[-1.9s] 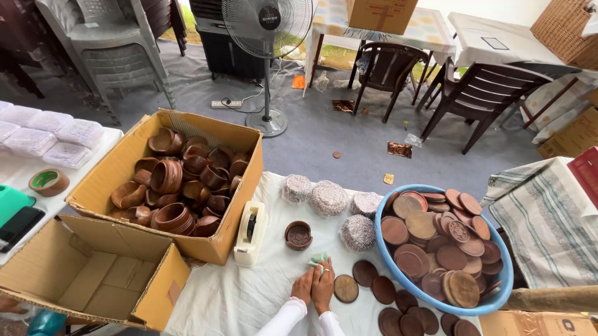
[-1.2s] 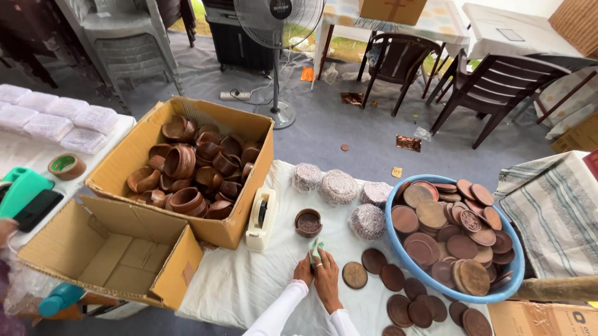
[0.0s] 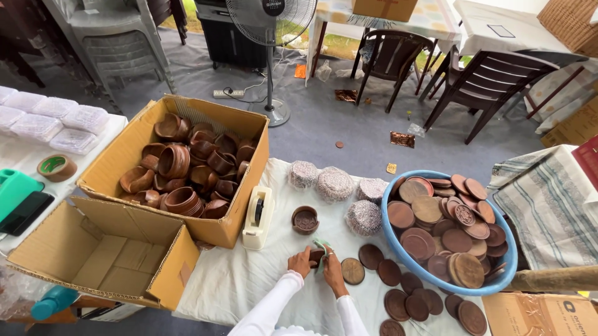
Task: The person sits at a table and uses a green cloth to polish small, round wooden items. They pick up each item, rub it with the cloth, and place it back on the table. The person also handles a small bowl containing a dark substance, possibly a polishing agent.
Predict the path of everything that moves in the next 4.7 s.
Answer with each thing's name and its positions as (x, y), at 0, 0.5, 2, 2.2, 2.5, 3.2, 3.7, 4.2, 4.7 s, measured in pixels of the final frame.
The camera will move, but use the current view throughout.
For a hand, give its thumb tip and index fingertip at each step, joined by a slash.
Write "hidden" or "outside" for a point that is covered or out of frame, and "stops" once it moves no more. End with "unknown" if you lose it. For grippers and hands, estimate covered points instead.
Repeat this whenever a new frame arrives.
green cloth: (321, 250) (310, 242) (324, 254) (325, 249) (309, 244) (310, 240) (324, 248) (312, 243) (324, 240)
right hand: (326, 258)/(324, 242) (319, 256)/(312, 240) (329, 257)/(330, 246) (326, 259)/(328, 243) (320, 262)/(309, 243) (319, 256)/(311, 241) (328, 251)/(328, 241) (322, 255)/(315, 243) (328, 251)/(327, 238)

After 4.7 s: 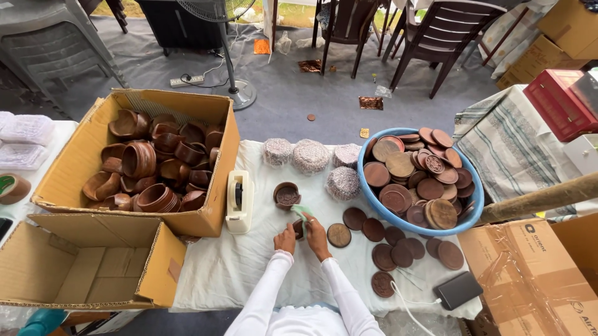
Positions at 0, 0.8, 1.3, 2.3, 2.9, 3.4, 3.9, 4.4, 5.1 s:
green cloth: (300, 213) (296, 218) (286, 220) (302, 217) (292, 219) (295, 220) (306, 218) (308, 217) (306, 184)
right hand: (306, 223)/(303, 210) (307, 234)/(298, 216) (298, 234)/(288, 219) (304, 234)/(301, 214) (299, 235)/(293, 219) (308, 237)/(298, 220) (308, 238)/(306, 216) (313, 228)/(309, 213) (312, 192)/(315, 178)

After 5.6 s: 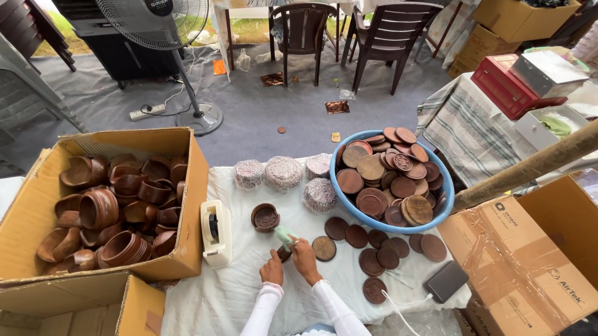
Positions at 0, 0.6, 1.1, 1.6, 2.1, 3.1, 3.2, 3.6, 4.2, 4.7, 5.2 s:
green cloth: (284, 237) (277, 240) (279, 245) (279, 245) (285, 243) (283, 244) (276, 247) (288, 248) (281, 246) (278, 248) (286, 249)
right hand: (288, 246)/(285, 235) (288, 254)/(278, 239) (289, 257)/(275, 245) (288, 253)/(279, 243) (290, 250)/(288, 239) (291, 253)/(285, 242) (284, 260)/(276, 249) (289, 258)/(288, 244) (286, 259)/(277, 247) (285, 265)/(274, 248) (288, 261)/(283, 247)

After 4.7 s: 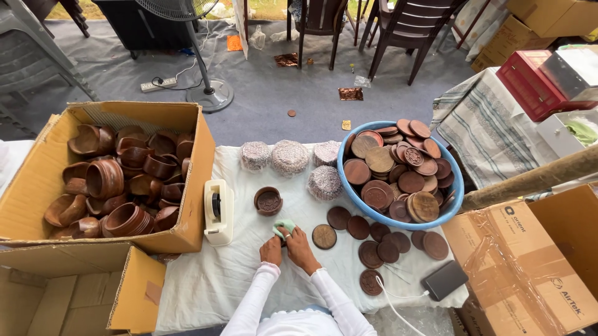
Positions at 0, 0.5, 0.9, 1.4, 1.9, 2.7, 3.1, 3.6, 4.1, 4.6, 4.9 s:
green cloth: (283, 227) (291, 228) (293, 240) (280, 228) (279, 232) (279, 240) (275, 247) (275, 247) (273, 244) (280, 240) (277, 244)
dark brown round wooden coaster: (282, 241) (285, 239) (289, 236) (281, 247) (280, 251) stops
right hand: (289, 243)/(279, 226) (292, 239)/(288, 226) (295, 252)/(290, 238) (280, 235)/(284, 232) (280, 235)/(283, 225) (278, 242)/(278, 225) (276, 252)/(272, 235) (275, 249)/(272, 232) (276, 249)/(275, 230) (282, 231)/(289, 215) (276, 247)/(275, 228)

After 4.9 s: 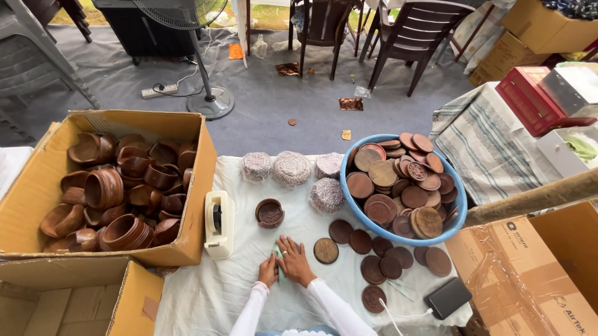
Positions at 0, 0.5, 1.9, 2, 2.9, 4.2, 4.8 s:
green cloth: (278, 257) (280, 259) (287, 250) (283, 246) (278, 249) (281, 244) (280, 263)
dark brown round wooden coaster: (279, 265) (280, 266) (283, 252) (281, 252) (278, 259) (278, 251) (280, 252)
right hand: (277, 260)/(277, 240) (278, 259)/(281, 241) (286, 249)/(289, 232) (285, 243)/(292, 228) (279, 248)/(284, 230) (281, 242)/(288, 226) (280, 263)/(283, 242)

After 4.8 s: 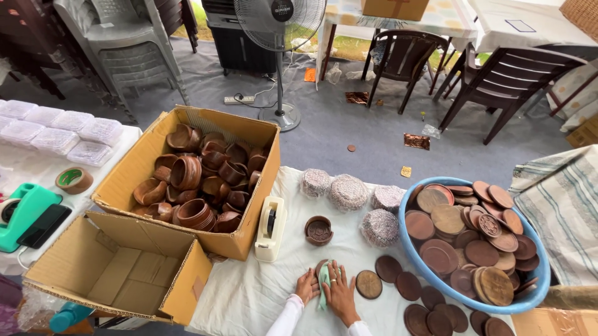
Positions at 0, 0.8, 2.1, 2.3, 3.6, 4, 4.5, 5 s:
green cloth: (323, 282) (324, 277) (331, 280) (336, 272) (323, 281) (352, 267) (334, 266) (323, 287)
dark brown round wooden coaster: (324, 272) (324, 271) (329, 272) (330, 269) (340, 277) (334, 276) (330, 279) (325, 284)
left hand: (311, 264)/(321, 266) (310, 263)/(321, 266) (313, 264)/(325, 268) (313, 263)/(324, 266) (328, 272)/(329, 270) (336, 279)/(330, 264) (333, 279)/(330, 270) (333, 285)/(330, 272)
right hand: (323, 282)/(330, 262) (323, 277)/(330, 257) (329, 279)/(335, 259) (335, 272)/(343, 254) (324, 279)/(322, 265) (363, 264)/(354, 260) (340, 259)/(340, 257) (327, 269)/(324, 261)

